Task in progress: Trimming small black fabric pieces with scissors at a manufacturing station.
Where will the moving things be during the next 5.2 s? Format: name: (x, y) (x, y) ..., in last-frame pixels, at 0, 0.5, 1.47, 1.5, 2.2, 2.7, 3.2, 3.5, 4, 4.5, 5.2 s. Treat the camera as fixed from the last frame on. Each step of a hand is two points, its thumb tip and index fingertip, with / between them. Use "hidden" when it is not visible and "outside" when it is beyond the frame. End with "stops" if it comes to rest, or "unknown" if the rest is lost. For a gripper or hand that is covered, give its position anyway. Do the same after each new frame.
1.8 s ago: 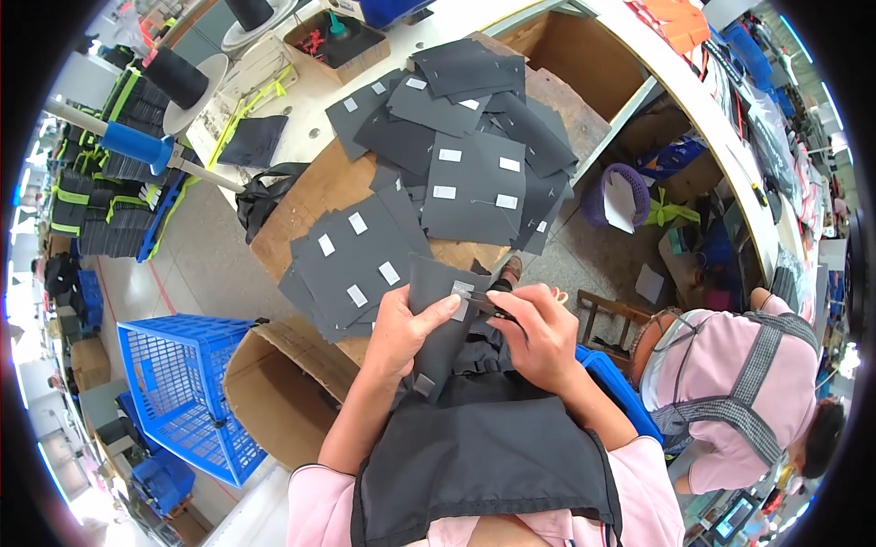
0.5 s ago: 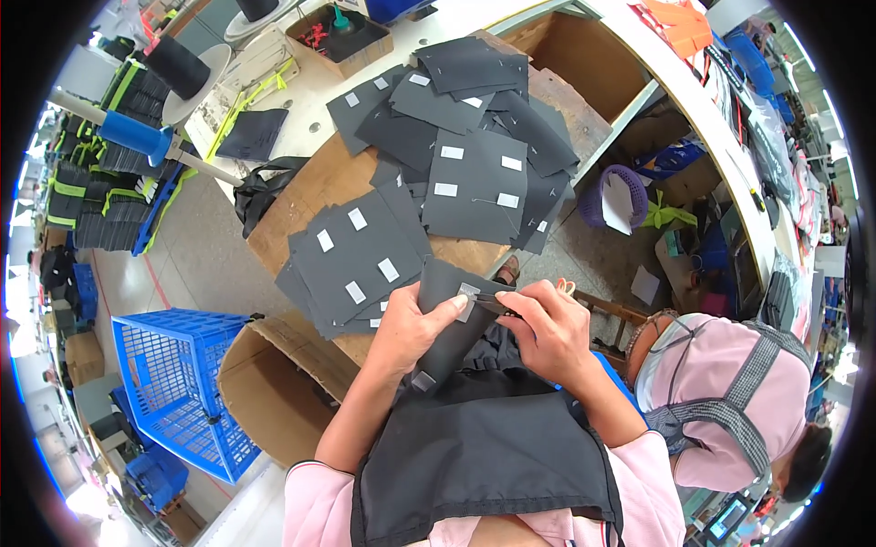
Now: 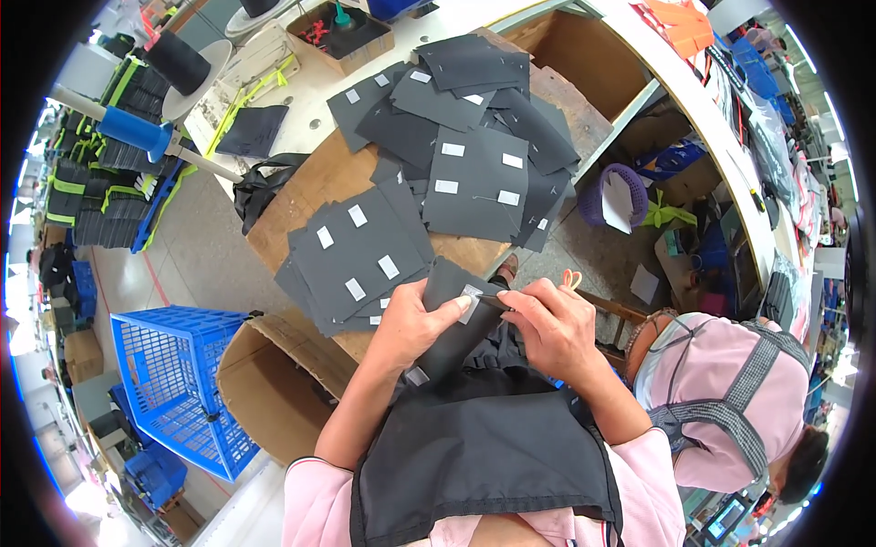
small thread snips with orange loop: (498, 301) (505, 300) (510, 310) (508, 310) (493, 303) (536, 215) (545, 247) (541, 265) (518, 281) (503, 273) (498, 281)
black fabric piece with four white tabs: (449, 319) (450, 319) (462, 325) (464, 324) (458, 324) (368, 256) stops
black fabric piece with four white tabs: (476, 183) (476, 183) (476, 183) (476, 183) (476, 183) (476, 182) (522, 239) (495, 308) (476, 315) (462, 316) (445, 310)
left hand: (467, 299)/(467, 296) (465, 301)/(466, 298) (457, 290)/(454, 281) (457, 288)/(454, 277) (456, 292)/(451, 273) (330, 247)/(281, 228) (480, 250)/(429, 157) (502, 291)/(500, 269) (479, 280)/(474, 266) (491, 291)/(479, 269) (459, 278)/(453, 258)
right hand: (510, 317)/(508, 296) (510, 313)/(511, 292) (507, 317)/(515, 292) (507, 322)/(512, 299) (498, 316)/(499, 295) (520, 215)/(532, 207) (534, 256)/(543, 247) (521, 278)/(531, 269) (517, 294)/(528, 274) (493, 285)/(503, 270) (499, 290)/(506, 268)

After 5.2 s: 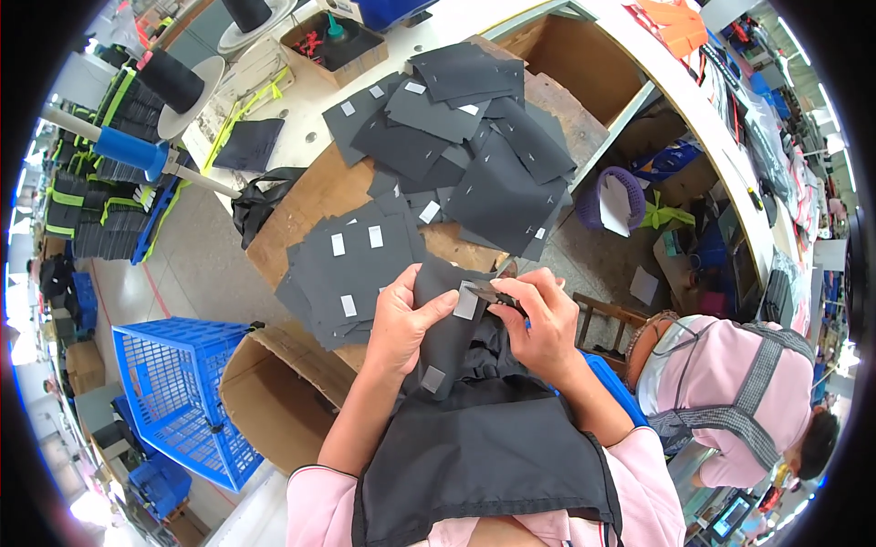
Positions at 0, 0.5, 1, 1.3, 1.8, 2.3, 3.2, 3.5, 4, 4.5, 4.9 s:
small thread snips with orange loop: (495, 295) (502, 299) (501, 296) (534, 282) (536, 270) (514, 271) (509, 294) (525, 274) (512, 307) (496, 309) (496, 310)
black fabric piece with four white tabs: (443, 325) (446, 325) (442, 327) (434, 300) (474, 282) (461, 334) (454, 335) (467, 328) (473, 339) (469, 342) (462, 341)
left hand: (456, 294)/(451, 273) (464, 295)/(456, 266) (465, 300)/(456, 271) (428, 266)/(420, 248) (348, 287)/(338, 248) (464, 311)/(464, 285) (460, 313)/(463, 295) (454, 299)/(457, 285) (445, 286)/(446, 288) (443, 286)/(449, 290) (439, 286)/(438, 286)
right hand: (497, 303)/(503, 282) (505, 311)/(510, 290) (503, 306)/(507, 289) (517, 289)/(508, 278) (509, 281)/(509, 273) (506, 284)/(507, 259) (506, 305)/(511, 286) (511, 295)/(497, 284) (503, 317)/(513, 292) (498, 317)/(503, 298) (498, 314)/(501, 296)

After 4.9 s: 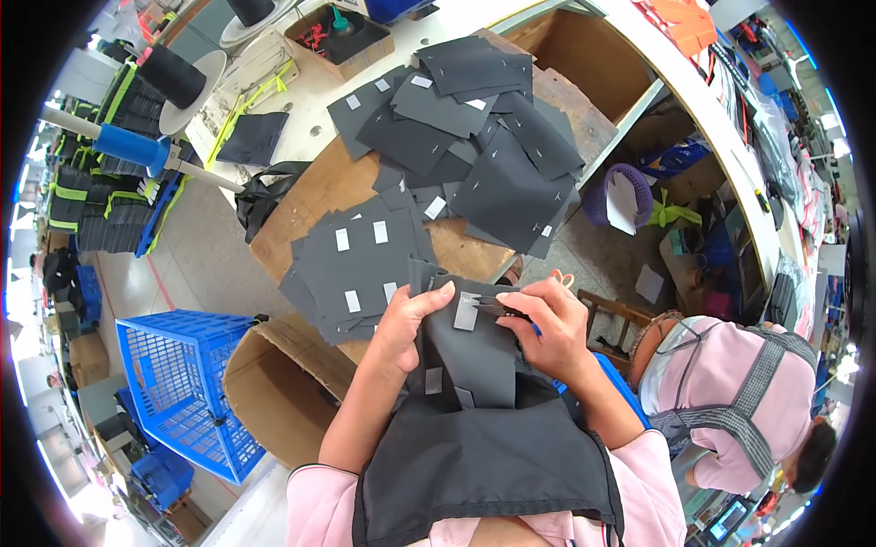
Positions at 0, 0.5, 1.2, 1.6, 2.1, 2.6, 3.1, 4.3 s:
small thread snips with orange loop: (502, 309) (520, 206) (451, 98) (514, 77) (574, 219) (501, 281) (500, 282) (496, 293)
black fabric piece with four white tabs: (468, 342) (385, 262) (373, 265) stops
black fabric piece with four white tabs: (467, 64) (467, 64) (467, 64) (478, 61) (472, 262) (445, 294) (446, 302) (458, 315)
left hand: (446, 283)/(445, 283) (343, 261)/(292, 244) (393, 275)/(370, 253) (393, 239)/(337, 214) (449, 265)/(442, 224) (455, 282)/(451, 264) (455, 291)/(454, 279) (462, 290)/(461, 288)
right hand: (505, 314)/(508, 296) (506, 214)/(517, 194) (453, 102)/(457, 90) (496, 74)/(500, 65) (547, 223)/(556, 239) (494, 290)/(502, 262) (502, 289)/(504, 274) (499, 305)/(507, 281)

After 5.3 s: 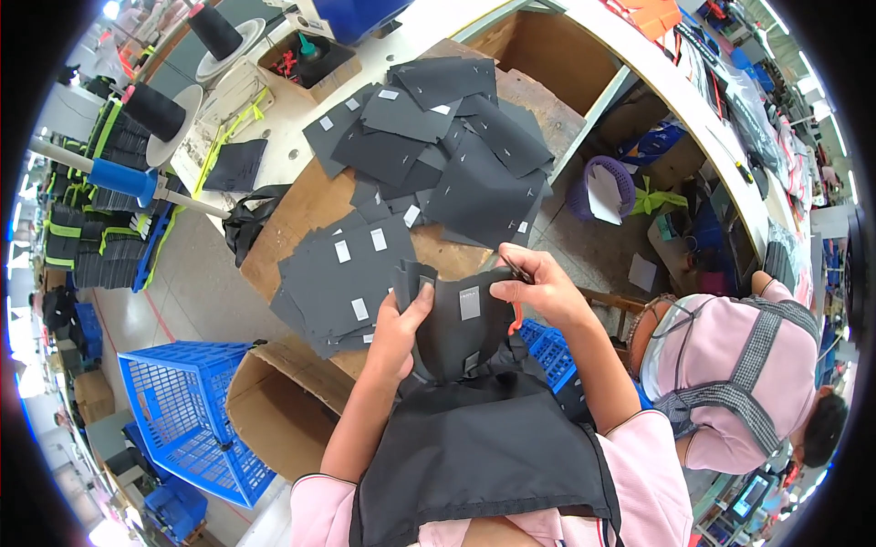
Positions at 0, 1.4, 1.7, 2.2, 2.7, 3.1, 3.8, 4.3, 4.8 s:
small thread snips with orange loop: (516, 269) (484, 300) (488, 296) (531, 302) (503, 273) (498, 300) (474, 296) (482, 281) (469, 270)
black fabric piece with four white tabs: (454, 321) (453, 332) (451, 330) (433, 293) (472, 280) (434, 321) (432, 328) (432, 329) (427, 321)
left hand: (432, 288)/(432, 283) (446, 301)/(432, 279) (444, 297)/(429, 277) (402, 275)/(384, 263) (460, 300)/(388, 220) (446, 298)/(443, 286) (441, 303)/(435, 283) (432, 304)/(430, 287) (409, 286)/(418, 274)
right hand: (490, 294)/(492, 280) (485, 308)/(487, 290) (486, 305)/(488, 286) (503, 309)/(515, 275) (478, 283)/(484, 276) (492, 307)/(499, 279) (470, 301)/(471, 280) (483, 286)/(477, 273) (452, 283)/(443, 267)

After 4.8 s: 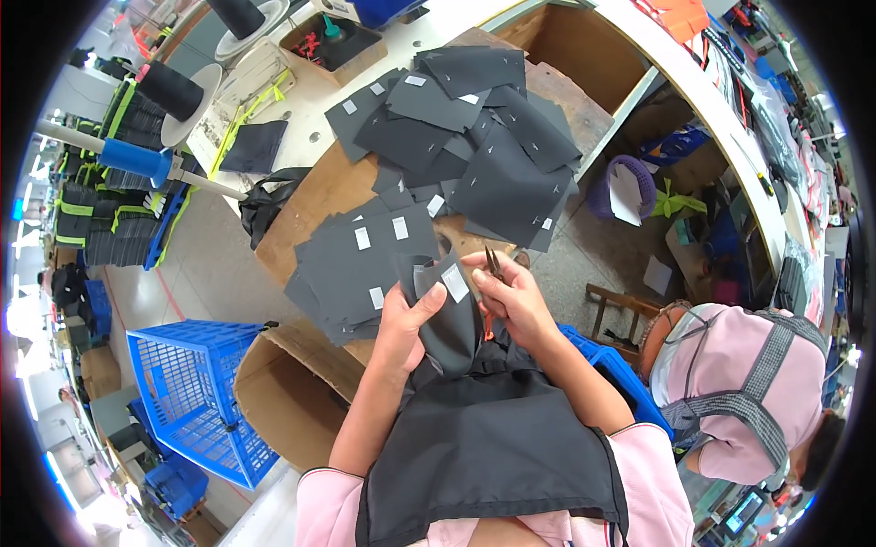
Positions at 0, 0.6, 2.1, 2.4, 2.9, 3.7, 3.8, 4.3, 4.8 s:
small thread snips with orange loop: (493, 265) (477, 288) (594, 150) (595, 199) (487, 278) (480, 305) (477, 301) (482, 309) (487, 308)
black fabric piece with four white tabs: (446, 315) (445, 314) (370, 281) stops
black fabric piece with four white tabs: (538, 130) (538, 130) (523, 152) (485, 280) (448, 293) (452, 334) stops
left hand: (431, 279)/(440, 266) (454, 292)/(442, 262) (443, 196)/(389, 154) (438, 271)/(440, 233) (434, 273)/(431, 263) (423, 281)/(432, 272) (425, 280)/(433, 271) (424, 278)/(432, 278) (426, 279)/(435, 278)
right hand: (475, 277)/(466, 261) (488, 298)/(485, 277) (584, 156)/(585, 138) (570, 209)/(569, 213) (475, 284)/(474, 261) (480, 310)/(483, 289) (481, 312)/(483, 291) (483, 315)/(485, 296) (478, 310)/(485, 290)

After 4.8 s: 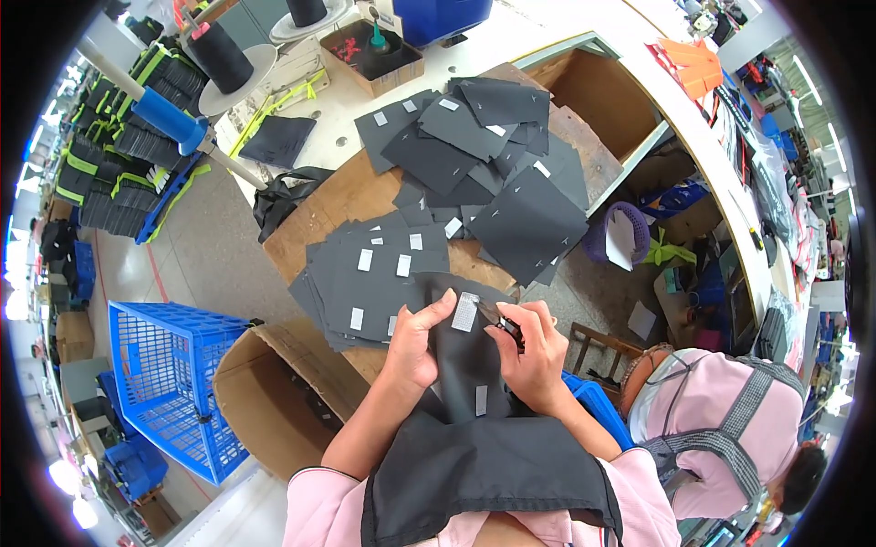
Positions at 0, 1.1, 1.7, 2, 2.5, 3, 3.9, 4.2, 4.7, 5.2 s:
small thread snips with orange loop: (504, 324) (511, 317) (529, 320) (527, 305) (536, 306) (519, 326) (518, 327) (508, 324) (507, 314) (513, 321)
left hand: (448, 290)/(456, 291) (448, 294)/(454, 290) (448, 296)/(454, 293) (444, 292)/(450, 291) (470, 332)/(459, 272) (471, 310)/(468, 304) (473, 317)/(469, 310) (477, 314)/(474, 306) (479, 319)/(478, 312) (482, 320)/(478, 312)
right hand: (493, 326)/(505, 307) (497, 324)/(507, 308) (511, 323)/(519, 304) (518, 308)/(519, 297) (505, 311)/(506, 303) (515, 336)/(522, 312) (519, 335)/(524, 317) (508, 334)/(516, 313) (518, 322)/(512, 307) (512, 331)/(518, 309)

